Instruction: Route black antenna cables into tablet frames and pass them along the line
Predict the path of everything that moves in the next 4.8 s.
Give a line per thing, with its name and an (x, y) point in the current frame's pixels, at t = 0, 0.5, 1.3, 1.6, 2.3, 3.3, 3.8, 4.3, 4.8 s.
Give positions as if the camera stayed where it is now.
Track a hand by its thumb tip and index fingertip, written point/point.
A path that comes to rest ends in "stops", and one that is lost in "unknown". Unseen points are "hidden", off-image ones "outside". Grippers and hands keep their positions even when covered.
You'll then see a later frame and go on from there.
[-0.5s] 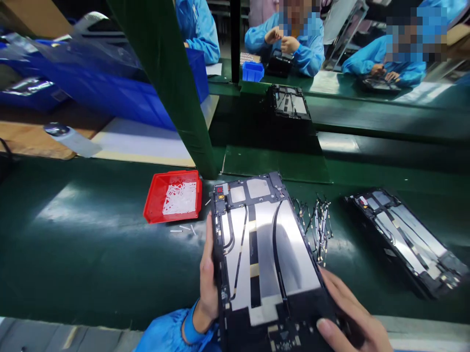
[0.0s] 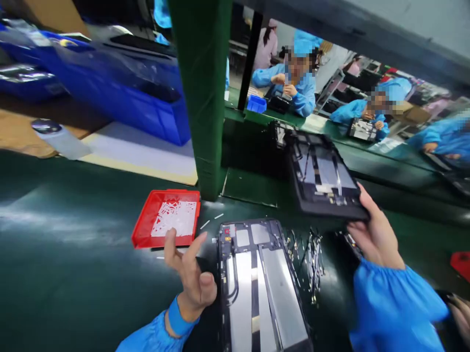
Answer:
black tablet frame with silver panels: (325, 176) (290, 134) (292, 138) stops
black antenna cable: hidden hidden hidden hidden (332, 285) outside outside (311, 341) (302, 345)
left hand: (207, 271)/(202, 233) (204, 258)/(200, 225) (188, 280)/(212, 242) (179, 301)/(211, 257) (235, 313)/(242, 305) outside unknown
right hand: (355, 194)/(352, 187) (312, 135)/(308, 138) (313, 264)/(320, 273) (311, 280)/(314, 275) (342, 271)/(334, 277) outside outside outside outside/(263, 349)

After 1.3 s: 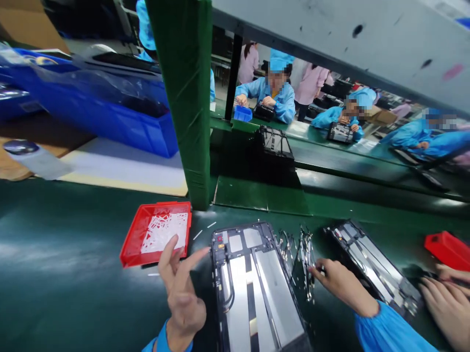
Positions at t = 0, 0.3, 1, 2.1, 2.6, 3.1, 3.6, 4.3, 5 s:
black antenna cable: hidden hidden (325, 280) outside outside (305, 334) (298, 340) (262, 300) (233, 302)
left hand: (182, 291)/(205, 251) (173, 313)/(205, 266) (232, 319)/(238, 310) outside unknown
right hand: (306, 262)/(313, 270) (306, 278)/(309, 273) (331, 265)/(326, 272) outside outside outside outside/(261, 351) (253, 349)/outside outside

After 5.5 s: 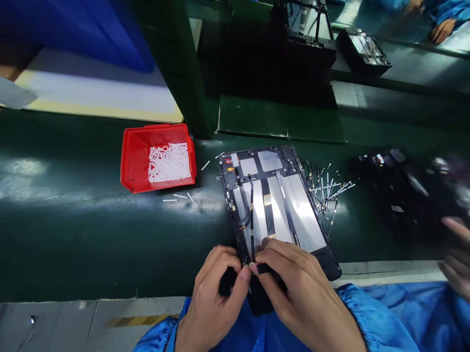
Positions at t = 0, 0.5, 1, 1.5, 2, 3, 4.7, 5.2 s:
black antenna cable: (252, 217) (226, 323) (242, 301) (256, 351) (211, 317) (249, 238) (253, 226) (253, 223)
black pry tool: (267, 270) (272, 289) (278, 317) (271, 255) (263, 188) hidden hidden hidden
left hand: (242, 266)/(242, 279) (231, 272)/(238, 286) (244, 295)/(246, 300) (246, 298)/(219, 283) (237, 277)/(239, 279) (249, 235)/(253, 233) (261, 209)/(257, 212) (259, 206)/(256, 211)
right hand: (263, 265)/(250, 267) (255, 285)/(239, 290) (246, 321)/(245, 325) (273, 339)/(256, 338) (231, 207)/(219, 171) (269, 267)/(259, 270) (268, 260)/(259, 271) (271, 249)/(255, 268)

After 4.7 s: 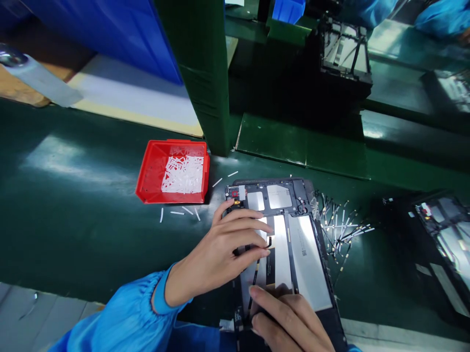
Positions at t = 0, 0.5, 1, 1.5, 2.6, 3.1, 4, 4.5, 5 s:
black tablet frame with silver panels: (283, 264) (283, 264) (283, 264) (283, 264) (278, 267) (342, 208) (348, 93) (351, 40) (357, 46)
black antenna cable: (256, 272) (257, 267) (260, 256) (260, 266) (254, 261) (319, 189) hidden hidden hidden
left hand: (268, 251)/(264, 255) (267, 248)/(263, 253) (259, 292)/(260, 238) (249, 277)/(266, 227) (240, 312)/(234, 262) (253, 285)/(240, 217) (236, 220)/(233, 194) (233, 216)/(238, 194) (239, 229)/(244, 207)
right hand: (268, 316)/(256, 323) (272, 302)/(252, 317) (270, 302)/(251, 315) unknown

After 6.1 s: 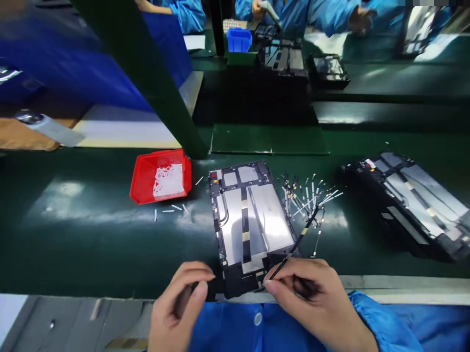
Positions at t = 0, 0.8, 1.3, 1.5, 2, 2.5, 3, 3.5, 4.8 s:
black antenna cable: (297, 242) (248, 219) (257, 224) (256, 221) (253, 223) (234, 219) (229, 222) (227, 224) (208, 300)
black pry tool: (303, 286) (244, 256) (242, 258) (244, 259) (242, 257) (241, 256) (239, 259) (238, 260) (234, 303)
left hand: (212, 281)/(219, 282) (204, 295)/(223, 268) (222, 258)/(215, 252) (220, 257)/(217, 252) (218, 254)/(218, 251) (218, 255)/(218, 251) (218, 257)/(219, 263) (222, 258)/(220, 267) (219, 277)/(223, 265)
right hand: (267, 283)/(268, 294) (238, 254)/(235, 260) (237, 257)/(230, 257) (239, 259)/(234, 259) (235, 256)/(231, 259) (234, 256)/(232, 261) (234, 257)/(228, 260) (233, 258)/(228, 263) (212, 290)/(201, 291)

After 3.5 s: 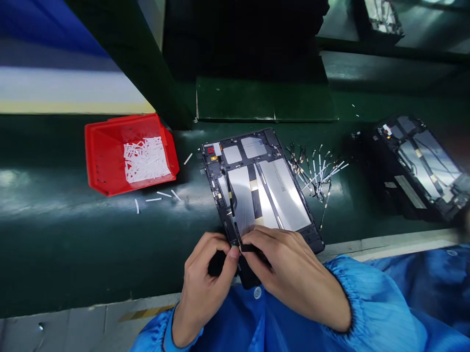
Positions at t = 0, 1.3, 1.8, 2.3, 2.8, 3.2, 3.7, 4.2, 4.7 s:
black antenna cable: (233, 210) (240, 314) (208, 294) (218, 236) (213, 233) (242, 225) (243, 212) stops
black pry tool: (254, 250) (289, 335) (188, 169) hidden hidden hidden hidden hidden hidden
left hand: (232, 248)/(232, 259) (237, 275)/(244, 265) (230, 272)/(229, 276) (238, 226)/(238, 227) (235, 223)/(235, 224) (237, 211)/(245, 207) (247, 195)/(246, 197) stops
right hand: (248, 250)/(242, 255) (247, 314)/(233, 322) (141, 181)/(146, 173) (262, 251)/(250, 248) (258, 247)/(248, 247) (259, 246)/(246, 248) (258, 244)/(248, 248) (260, 243)/(248, 249) (253, 241)/(247, 250)

